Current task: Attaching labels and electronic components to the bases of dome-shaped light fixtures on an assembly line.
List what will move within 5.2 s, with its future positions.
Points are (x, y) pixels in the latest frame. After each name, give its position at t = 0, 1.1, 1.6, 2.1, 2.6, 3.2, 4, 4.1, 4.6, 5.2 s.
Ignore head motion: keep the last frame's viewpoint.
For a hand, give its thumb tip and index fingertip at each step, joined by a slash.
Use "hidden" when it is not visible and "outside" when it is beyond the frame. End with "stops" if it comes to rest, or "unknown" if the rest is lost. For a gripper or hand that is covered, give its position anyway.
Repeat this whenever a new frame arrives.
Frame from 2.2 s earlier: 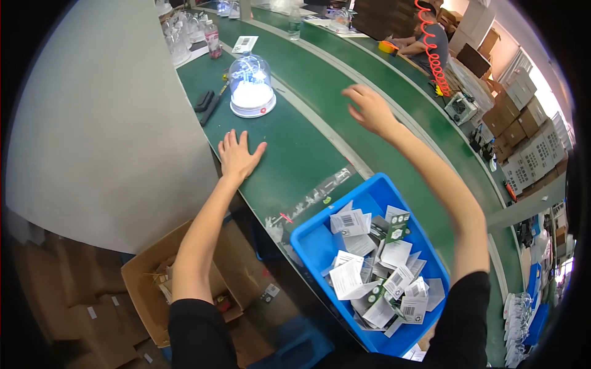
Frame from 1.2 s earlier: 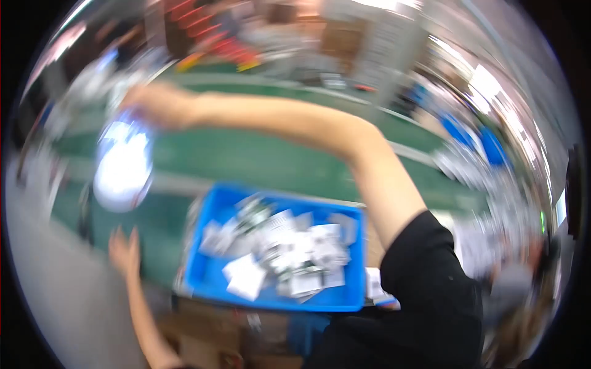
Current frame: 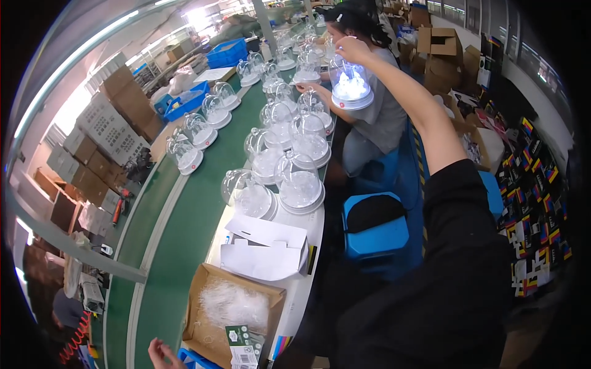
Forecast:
illuminated clear dome lamp: (351, 83) (366, 86) (371, 89) (365, 86) (366, 91) (379, 133) (370, 107) (367, 102) (367, 98) (361, 88)
left hand: (163, 348)/(155, 341) (184, 337)/(183, 333) (186, 335)/(184, 331) (186, 334)/(183, 331) (187, 337)/(185, 333) (183, 335)/(182, 331) (186, 335)/(185, 331) stops
right hand: (337, 52)/(338, 50) (368, 55)/(370, 52) (369, 58)/(373, 55) (363, 55)/(374, 53) (360, 56)/(370, 52) (372, 97)/(380, 92) (366, 72)/(376, 70) (364, 69)/(375, 68) (360, 64)/(369, 61) (356, 57)/(367, 55)

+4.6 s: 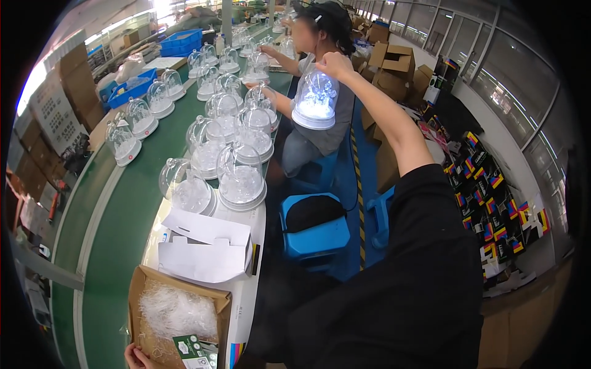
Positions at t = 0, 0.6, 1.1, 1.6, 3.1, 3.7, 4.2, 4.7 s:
illuminated clear dome lamp: (316, 100) (311, 89) (308, 89) (310, 98) hidden hidden hidden hidden
left hand: (136, 349)/(133, 345) (136, 350)/(134, 345) (137, 349)/(133, 343) (133, 348)/(133, 345) (158, 338)/(155, 336) (197, 339)/(184, 335) (186, 335)/(182, 334) (165, 330)/(169, 326)
right hand: (315, 66)/(325, 65) (314, 58)/(324, 58) (309, 58)/(320, 57) (308, 62)/(319, 62) (174, 311)/(166, 306) (162, 304)/(160, 304) (161, 303)/(159, 303) (156, 301)/(152, 302)

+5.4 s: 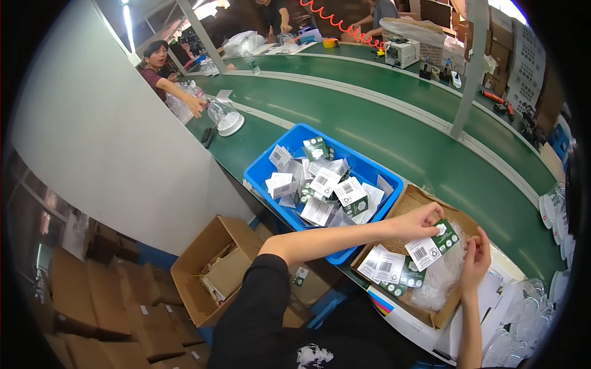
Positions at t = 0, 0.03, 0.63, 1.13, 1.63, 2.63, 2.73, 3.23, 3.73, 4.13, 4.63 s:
green and white barcode tag: (432, 244) (432, 245) (445, 237) (444, 225) (442, 239) (426, 296) (412, 325) (401, 351) (397, 345) (412, 330) (412, 335)
thin clear plastic tag fastener: hidden hidden hidden hidden hidden hidden hidden (428, 351) (412, 326) (430, 335) (429, 332)
left hand: (436, 232)/(443, 224) (436, 233)/(442, 226) (436, 234)/(451, 207) (430, 234)/(441, 222) (434, 245)/(437, 238) (436, 296)/(450, 288) (420, 325)/(434, 319) (404, 355)/(407, 349) (401, 342)/(408, 338) (412, 330)/(420, 305) (413, 332)/(417, 320)
right hand: (470, 243)/(470, 237) (470, 242)/(469, 237) (443, 250)/(443, 248) (435, 250)/(437, 246) (431, 261)/(434, 256) (474, 303)/(472, 305) (467, 320)/(464, 321) (435, 347)/(438, 346) (407, 344)/(415, 338) (437, 335)/(433, 331) (435, 334)/(431, 329)

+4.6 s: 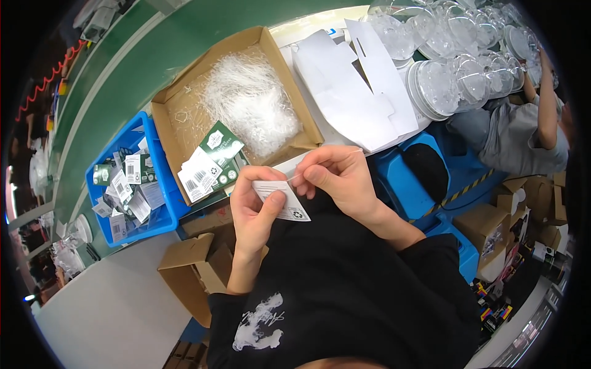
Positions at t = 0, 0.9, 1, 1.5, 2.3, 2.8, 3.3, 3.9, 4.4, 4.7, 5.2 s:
green and white barcode tag: (282, 200) (286, 200) (286, 200) (287, 198) (290, 197) (288, 198) (293, 208) (287, 187) (289, 166) (279, 171) (300, 174)
left hand: (281, 194)/(273, 179) (284, 194)/(276, 180) (286, 193)/(277, 179) (286, 192)/(279, 178) (292, 187)/(284, 177) (287, 188)/(280, 178) (295, 196)/(286, 185) (286, 186)/(270, 176) (287, 169)/(286, 168) (281, 171)/(279, 168) (275, 169)/(279, 171)
right hand: (305, 170)/(296, 170) (305, 175)/(297, 178) (304, 176)/(297, 180) (304, 179)/(296, 181) (302, 178)/(298, 178) (300, 176)/(294, 176) (308, 184)/(306, 188) (297, 182)/(299, 185) (311, 166)/(304, 166) (312, 176)/(293, 165) (311, 182)/(300, 157)

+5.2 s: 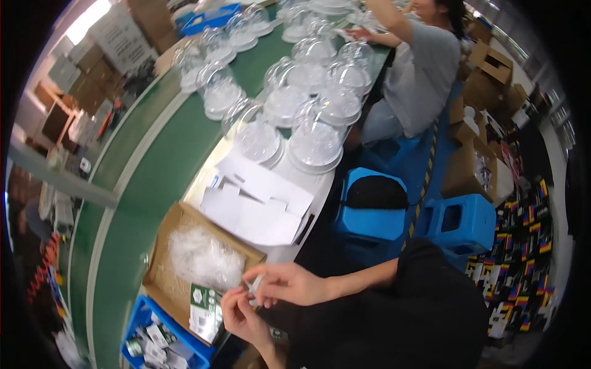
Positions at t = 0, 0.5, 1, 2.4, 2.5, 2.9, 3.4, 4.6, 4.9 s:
green and white barcode tag: (255, 290) (275, 275) (263, 289) (256, 289) (257, 289) (253, 290) (259, 290) (188, 177) (159, 133)
thin clear plastic tag fastener: hidden hidden hidden (259, 296) (261, 296) (257, 297) (265, 300) (177, 152) (160, 115)
left hand: (239, 296)/(244, 295) (263, 282)/(263, 271) (263, 289)/(259, 284) (261, 299)/(242, 294) (261, 299)/(242, 294) (260, 300)/(241, 294) (266, 300)/(248, 292) (182, 176)/(169, 158) (154, 128)/(151, 124)
right hand: (262, 291)/(246, 280) (280, 257)/(270, 264) (268, 272)/(263, 271) (265, 292)/(257, 286) (267, 294)/(260, 289) (265, 295)/(259, 292) (272, 298)/(266, 296) (179, 139)/(180, 139) (167, 108)/(169, 106)

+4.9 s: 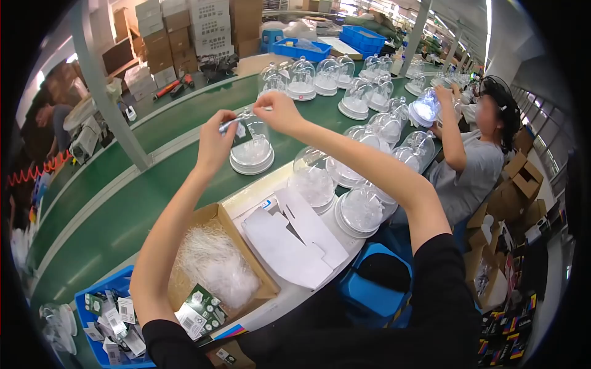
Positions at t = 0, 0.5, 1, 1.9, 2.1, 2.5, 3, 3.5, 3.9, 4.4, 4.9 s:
green and white barcode tag: (236, 130) (236, 123) (237, 130) (225, 142) (228, 130) (215, 140) (173, 94) (166, 98) hidden hidden hidden
unlit clear dome lamp: (250, 145) (250, 145) (250, 145) (250, 145) (250, 145) (238, 148) (187, 100) (170, 110) (156, 120) stops
left hand: (237, 123)/(235, 117) (234, 116)/(235, 108) (240, 116)/(240, 105) (231, 124)/(233, 120) (230, 123)/(233, 117) (218, 120)/(222, 114) (175, 81)/(172, 79) (174, 97)/(166, 93) (195, 116)/(197, 102) (207, 291)/(201, 273) (199, 298)/(192, 287)
right hand: (255, 112)/(257, 111) (252, 110)/(253, 109) (252, 115)/(252, 114) (236, 126)/(240, 121) (238, 121)/(241, 118) (314, 245)/(317, 241) (349, 258)/(350, 258) (357, 246)/(356, 250) (352, 269)/(350, 270) (309, 314)/(305, 312) (229, 262)/(221, 257)

